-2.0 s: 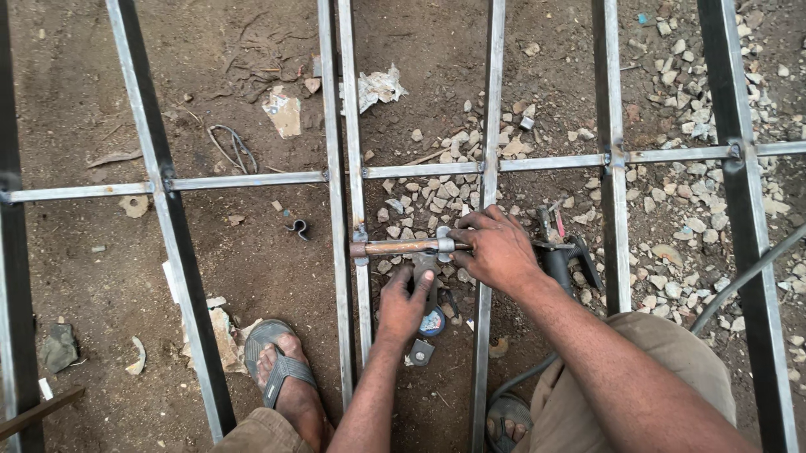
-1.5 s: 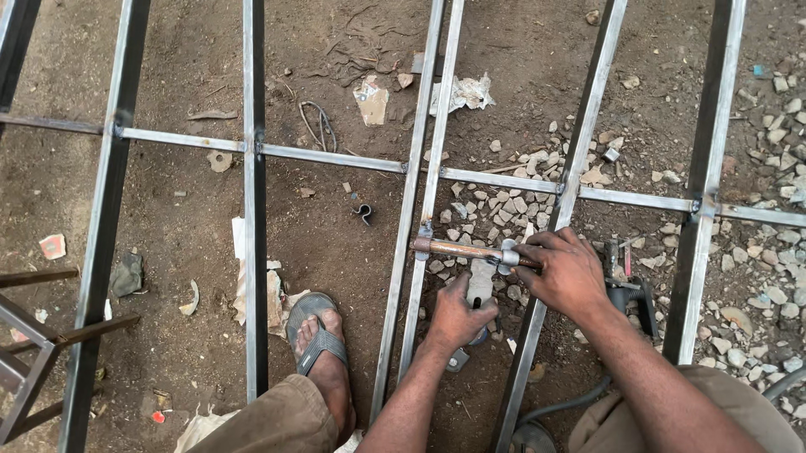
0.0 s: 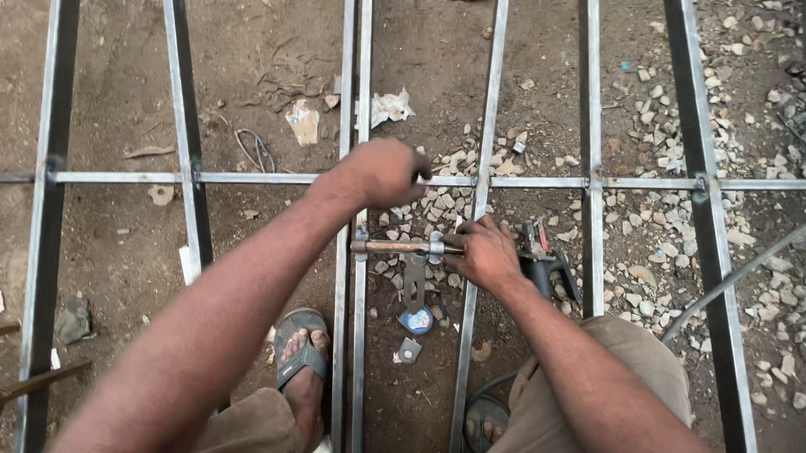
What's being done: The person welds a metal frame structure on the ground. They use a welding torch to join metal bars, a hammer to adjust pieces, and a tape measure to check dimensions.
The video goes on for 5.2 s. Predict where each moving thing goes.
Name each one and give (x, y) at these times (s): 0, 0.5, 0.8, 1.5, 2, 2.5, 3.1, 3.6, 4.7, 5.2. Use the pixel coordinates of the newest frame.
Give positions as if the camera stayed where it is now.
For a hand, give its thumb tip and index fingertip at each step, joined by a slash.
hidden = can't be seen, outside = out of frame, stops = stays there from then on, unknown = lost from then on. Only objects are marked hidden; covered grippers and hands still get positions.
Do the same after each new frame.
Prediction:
sliding bolt rod with slotted hasp plate: (414, 252) (410, 254) (402, 259) (408, 247) (412, 238) (426, 240) (437, 251) (432, 251) (425, 246) (426, 243)
left hand: (414, 194)/(417, 185) (394, 246)/(394, 233) (419, 248)/(420, 233) unknown
right hand: (442, 264)/(445, 238) (438, 268)/(437, 239) (436, 262)/(433, 235) (386, 285)/(414, 273) (399, 270)/(410, 264) (411, 269)/(426, 252) (423, 274)/(437, 265) (417, 273)/(432, 268) (421, 269)/(426, 276) (425, 267)/(428, 275)

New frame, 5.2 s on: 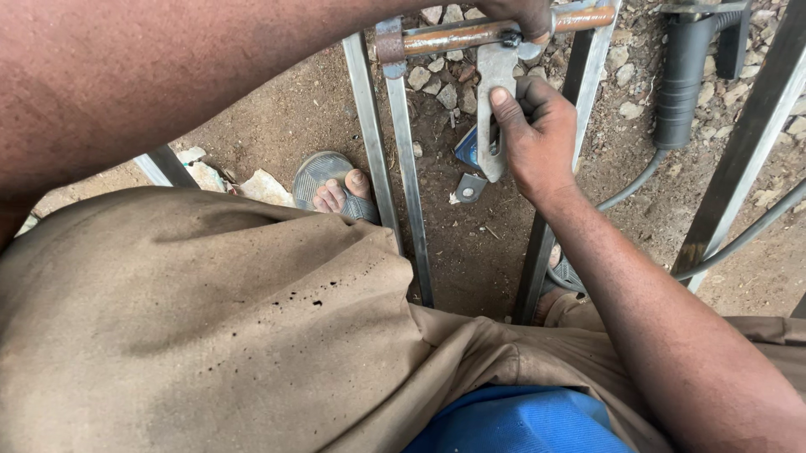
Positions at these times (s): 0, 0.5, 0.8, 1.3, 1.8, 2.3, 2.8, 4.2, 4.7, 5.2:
sliding bolt rod with slotted hasp plate: (496, 45) (496, 50) (493, 47) (480, 50) (500, 64) (509, 89) (513, 86) (511, 77) stops
small silver bolt guide bracket: hidden hidden hidden hidden (531, 66) (547, 77) stops
right hand: (495, 93)/(496, 106) (495, 100)/(494, 109) (493, 95)/(495, 107) (484, 97)/(485, 105) (496, 112)/(504, 126) (518, 126)/(513, 136) (528, 122)/(516, 126) (525, 111)/(515, 131) stops

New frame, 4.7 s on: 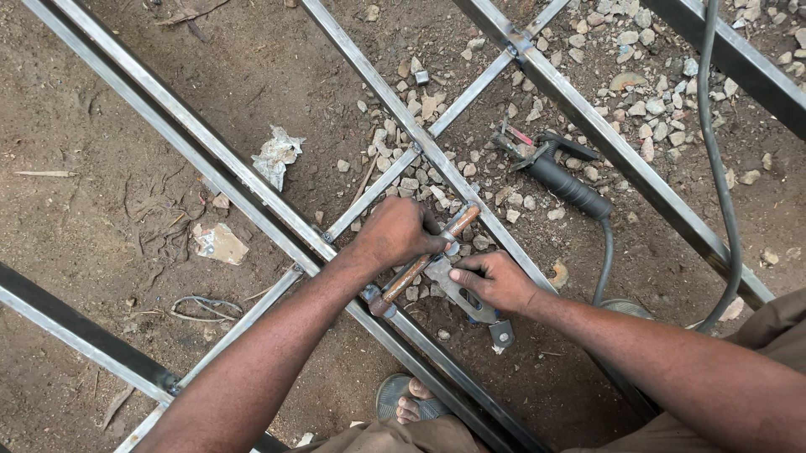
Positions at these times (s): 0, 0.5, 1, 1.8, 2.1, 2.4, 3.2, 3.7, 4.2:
sliding bolt rod with slotted hasp plate: (431, 263) (429, 264) (428, 267) (399, 288) (394, 294) (394, 295) (417, 269) (424, 263) (423, 263)
right hand: (452, 277)/(458, 283) (451, 276)/(457, 283) (449, 281)/(451, 287) (428, 311)/(424, 306) (426, 320)/(422, 312) (420, 320)/(423, 315) (440, 289)/(447, 292) (448, 283)/(458, 282) (445, 283)/(450, 274)

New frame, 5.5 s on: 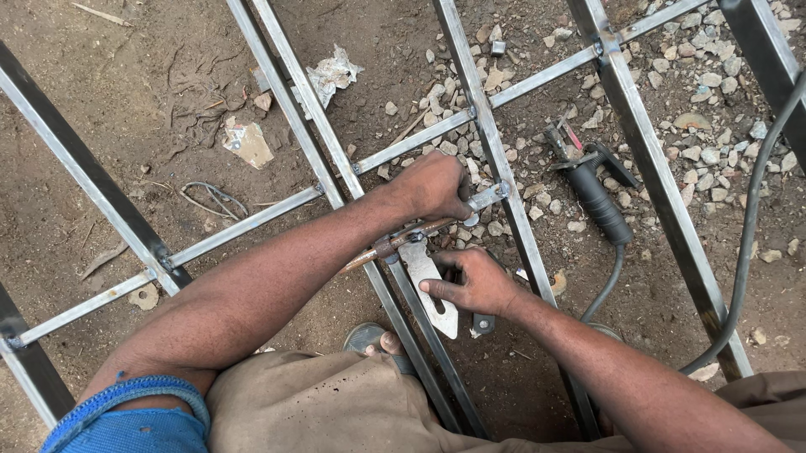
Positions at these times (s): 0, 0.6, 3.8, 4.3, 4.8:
sliding bolt rod with slotted hasp plate: (409, 243) (409, 245) (395, 234) (403, 255) (425, 241)
small silver bolt guide bracket: (470, 215) (471, 217) hidden (458, 236) (455, 230)
right hand: (422, 286)/(430, 268) (428, 281)/(439, 285) (404, 271)/(414, 262) (408, 279)/(409, 274) (432, 267)/(436, 274)

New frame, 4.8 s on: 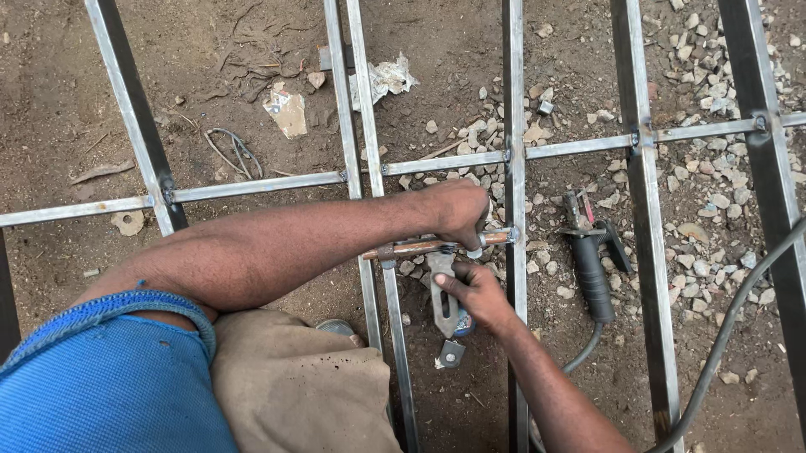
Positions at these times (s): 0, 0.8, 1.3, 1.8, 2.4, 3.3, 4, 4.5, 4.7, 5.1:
sliding bolt rod with slotted hasp plate: (438, 252) (451, 254) (449, 253) (416, 259) (410, 259) (409, 257) (410, 257) (412, 259) (428, 257) (446, 255)
right hand: (438, 278)/(438, 287) (451, 277)/(450, 277) (454, 276)/(449, 282) (428, 286)/(425, 282) (422, 291)/(417, 288) (418, 303)/(426, 276) (417, 294)/(420, 279) (421, 297)/(429, 301) (436, 294)/(443, 300) (454, 291)/(458, 298)

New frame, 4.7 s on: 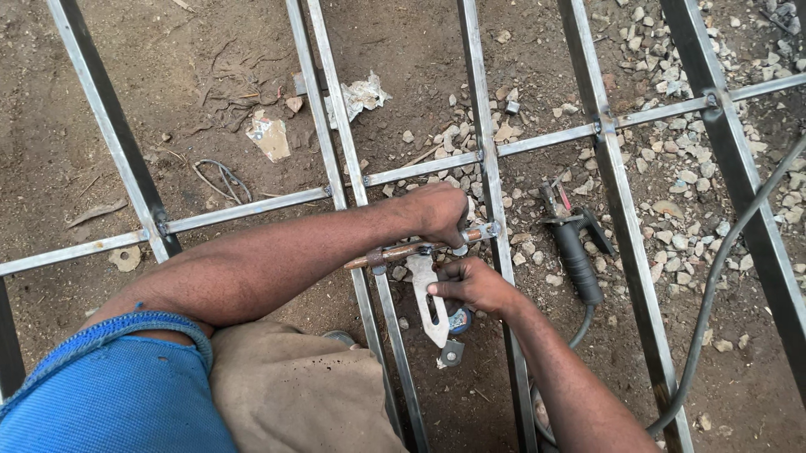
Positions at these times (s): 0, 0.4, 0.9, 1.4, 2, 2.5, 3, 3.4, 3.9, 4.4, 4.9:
sliding bolt rod with slotted hasp plate: (417, 254) (434, 250) stops
black and red welding electrode holder: (567, 238) (567, 238) (567, 238) (567, 238) (567, 238) (559, 237) (633, 269) (648, 271) (613, 282) (598, 307) (553, 304)
right hand: (430, 290)/(437, 295) (446, 285)/(452, 291) (453, 283)/(456, 286) (453, 282)/(457, 272) (602, 250)/(614, 240) (558, 268)/(581, 236) (625, 296)/(615, 266) (653, 290)/(630, 254) (637, 281)/(609, 279) (620, 298)/(588, 280) (545, 338)/(547, 287)

